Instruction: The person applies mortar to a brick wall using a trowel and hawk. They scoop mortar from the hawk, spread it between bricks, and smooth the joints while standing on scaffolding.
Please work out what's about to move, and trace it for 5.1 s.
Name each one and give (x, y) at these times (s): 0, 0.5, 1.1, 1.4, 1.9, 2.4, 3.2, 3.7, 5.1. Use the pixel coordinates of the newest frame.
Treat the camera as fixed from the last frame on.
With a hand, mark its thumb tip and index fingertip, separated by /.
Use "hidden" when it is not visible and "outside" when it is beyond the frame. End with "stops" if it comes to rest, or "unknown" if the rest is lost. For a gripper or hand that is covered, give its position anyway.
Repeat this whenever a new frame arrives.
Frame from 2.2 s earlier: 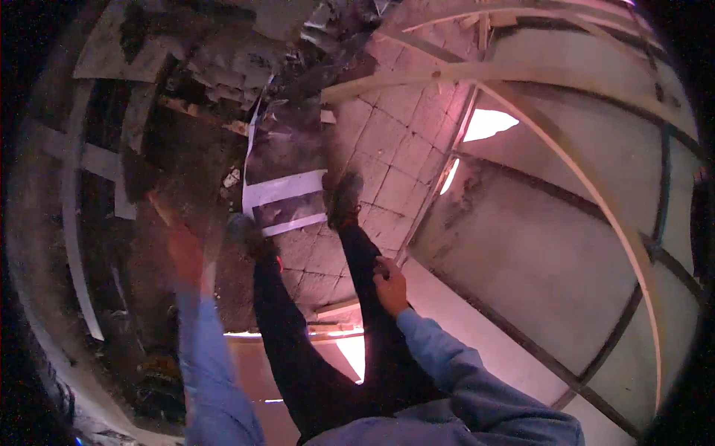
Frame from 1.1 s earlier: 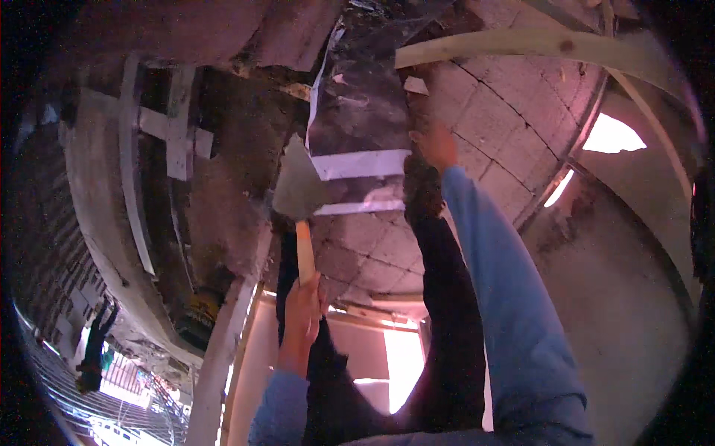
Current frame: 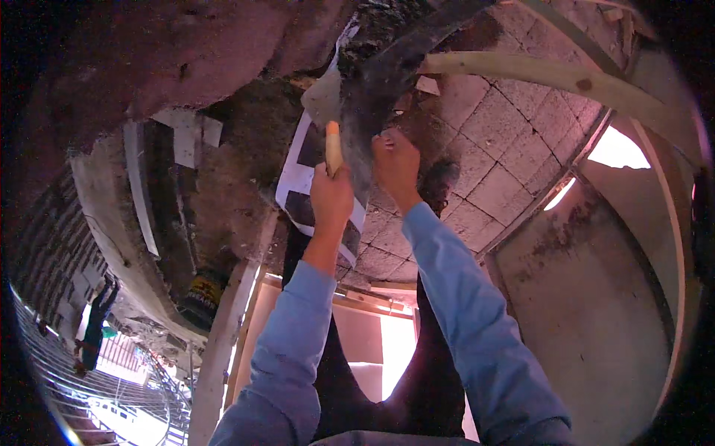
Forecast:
trowel with wooden handle: (332, 123) (345, 105) (338, 109) (343, 101) (335, 73) (334, 87) (336, 85) (351, 64) (379, 18)
long black and white plastic sheet: (366, 95) (377, 93) (376, 88) (388, 88) (386, 67) (381, 83) (388, 81) (385, 80) (399, 51)
left hand: (346, 165)/(339, 169) (352, 158)/(337, 156) (351, 154)/(336, 156) (341, 167)/(325, 162) (337, 128)/(320, 112) (339, 127)/(322, 123) (326, 124)/(310, 121) (341, 97)/(328, 96) (370, 50)/(355, 55)
right hand: (377, 137)/(383, 138) (376, 138)/(383, 139) (374, 135)/(379, 138) (384, 138)/(391, 139) (375, 140)/(379, 143) (384, 146)/(387, 149) (383, 142)/(387, 144) (383, 142)/(386, 145) (393, 143)/(396, 145)

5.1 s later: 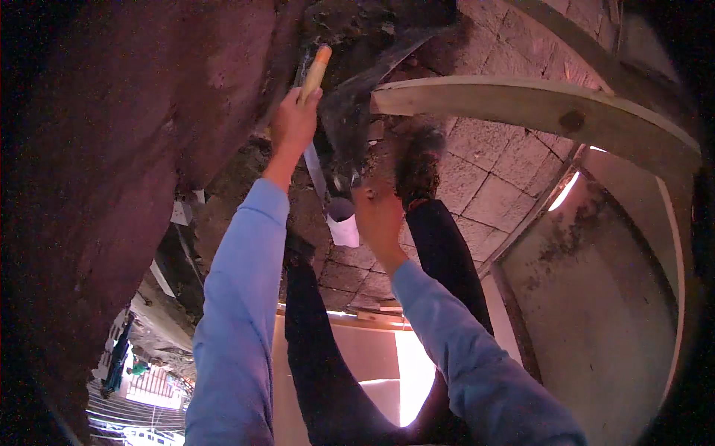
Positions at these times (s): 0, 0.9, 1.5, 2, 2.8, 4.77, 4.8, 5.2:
trowel with wooden handle: (325, 48) (355, 52) (388, 41) (343, 38) (348, 48) (126, 181) (118, 172) (109, 108)
long black and white plastic sheet: (352, 84) (365, 83) (395, 56) (363, 71) (360, 82) (360, 117) (362, 115) (365, 126)
left hand: (321, 90)/(310, 95) (331, 85)/(333, 95) (352, 77)/(357, 90) (326, 74)/(327, 88) (343, 77)/(338, 93) (137, 241)/(143, 230) (124, 227)/(130, 214) (116, 118)/(112, 116)
right hand: (361, 191)/(367, 189) (356, 189)/(361, 189) (362, 189)/(367, 189) (375, 183)/(378, 183) (404, 14)/(400, 22) (384, 180)/(392, 174) (384, 182)/(391, 175) (383, 200)/(392, 192)

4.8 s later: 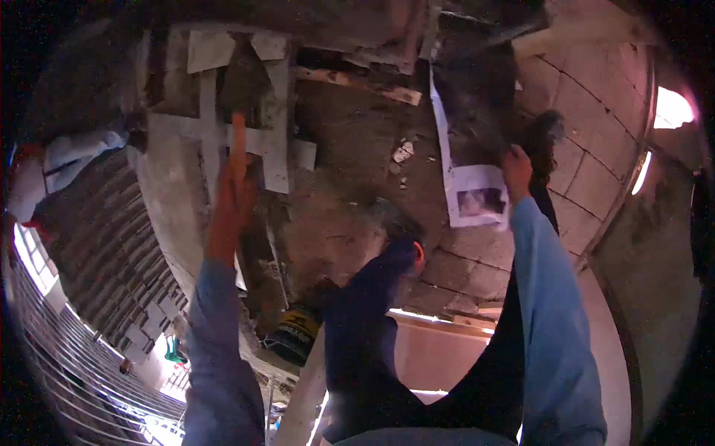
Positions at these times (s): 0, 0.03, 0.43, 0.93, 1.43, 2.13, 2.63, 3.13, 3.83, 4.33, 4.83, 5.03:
trowel with wooden handle: (239, 111) (230, 102) (223, 51) (239, 90) (440, 122) (469, 31) (446, 70) (495, 178) (482, 198) (480, 226) (472, 197) (465, 179)
long black and white plastic sheet: (475, 95) (476, 92) (479, 104) (468, 106) (474, 73) (486, 20) (483, 37) (488, 49) (493, 22) (497, 24) hidden hidden
left hand: (236, 179)/(245, 171) (223, 161)/(233, 152) (230, 61)/(224, 62) (246, 132)/(245, 129) (429, 199)/(415, 172) (480, 85)/(464, 63) (461, 141)/(434, 127) (517, 266)/(502, 254) (432, 90)/(427, 97) (413, 86)/(414, 94) (440, 105)/(430, 114) (423, 225)/(421, 243)
right hand: (507, 147)/(512, 144) (507, 149)/(511, 145) (505, 171)/(511, 164) (461, 179)/(466, 177) (466, 196)/(469, 192) (473, 190)/(474, 193) (512, 135)/(517, 143) (494, 218)/(494, 236) (487, 226)/(502, 252) (479, 242)/(490, 258) (485, 230)/(490, 226) (482, 219)/(491, 225)

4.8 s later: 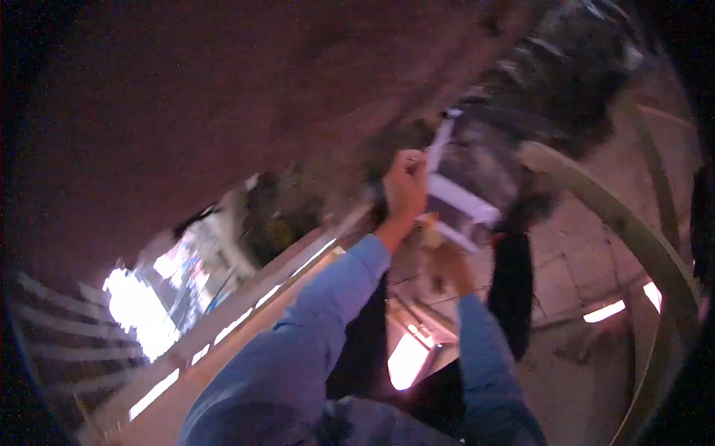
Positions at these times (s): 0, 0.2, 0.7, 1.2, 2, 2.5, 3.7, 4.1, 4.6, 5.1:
trowel with wooden handle: (429, 223) (431, 208) (453, 209) (397, 288) (339, 287) (291, 297) (336, 360) (242, 431) hidden hidden
left hand: (425, 157)/(418, 157) (366, 226)/(363, 234) (331, 298)/(342, 300) (336, 294)/(347, 295) (349, 303)/(361, 307) (301, 310)/(306, 306) (343, 387)/(340, 368) outside/(265, 427) unknown
right hand: (420, 250)/(431, 250) (423, 243)/(431, 250) (426, 248)/(435, 244) (372, 318)/(385, 319) (409, 364)/(431, 333) (471, 348)/(484, 331) unknown

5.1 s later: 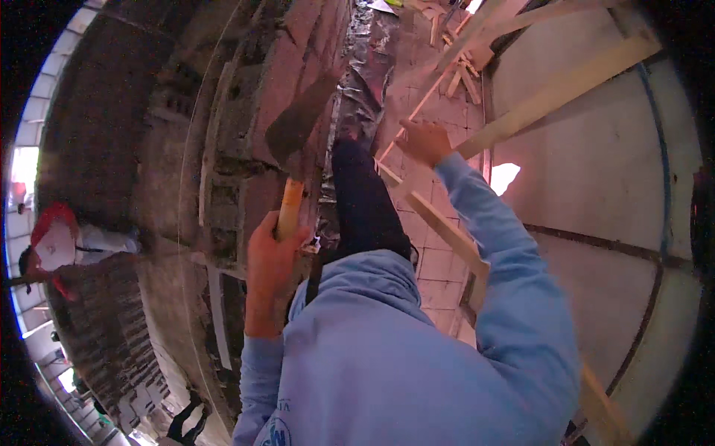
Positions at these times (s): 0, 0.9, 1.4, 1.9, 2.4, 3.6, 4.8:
trowel with wooden handle: (295, 174) (358, 47) outside outside (396, 6) (406, 80) (376, 99)
long black and white plastic sheet: (363, 100) (363, 100) (363, 100) (363, 100) (363, 100) (363, 100) (392, 92)
left hand: (306, 228)/(292, 222) (359, 59)/(347, 60) outside outside (413, 3)/(412, 10) (418, 74)/(422, 75) (381, 94)/(388, 98)
right hand: (400, 142)/(405, 125) (451, 24)/(454, 19) outside outside outside (388, 5)/(390, 9) (382, 1)/(383, 2)

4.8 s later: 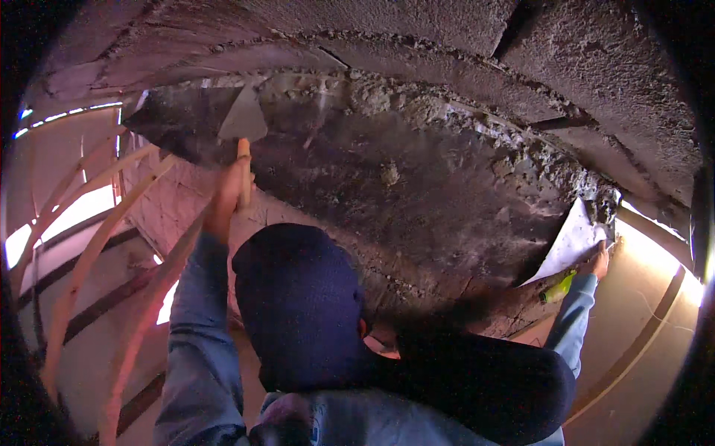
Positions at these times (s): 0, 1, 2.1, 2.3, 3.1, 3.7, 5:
trowel with wooden handle: (244, 138) (326, 162) (275, 163) (264, 143) (301, 162) (489, 194) (583, 260)
long black and white plastic sheet: (385, 178) (403, 175) (413, 164) (404, 163) (426, 182) (455, 210) (438, 182)
left hand: (260, 149)/(263, 163) (316, 201)/(309, 202) (272, 191)/(267, 187) (269, 170)/(264, 177) (283, 194)/(277, 170) (432, 210)/(442, 183) (564, 287)/(555, 281)
right hand: (616, 247)/(613, 248) (606, 239)/(602, 236) (620, 243)/(617, 242) (617, 242)/(614, 241) (558, 224)/(590, 226) (592, 286)/(592, 290) (617, 239)/(615, 242)

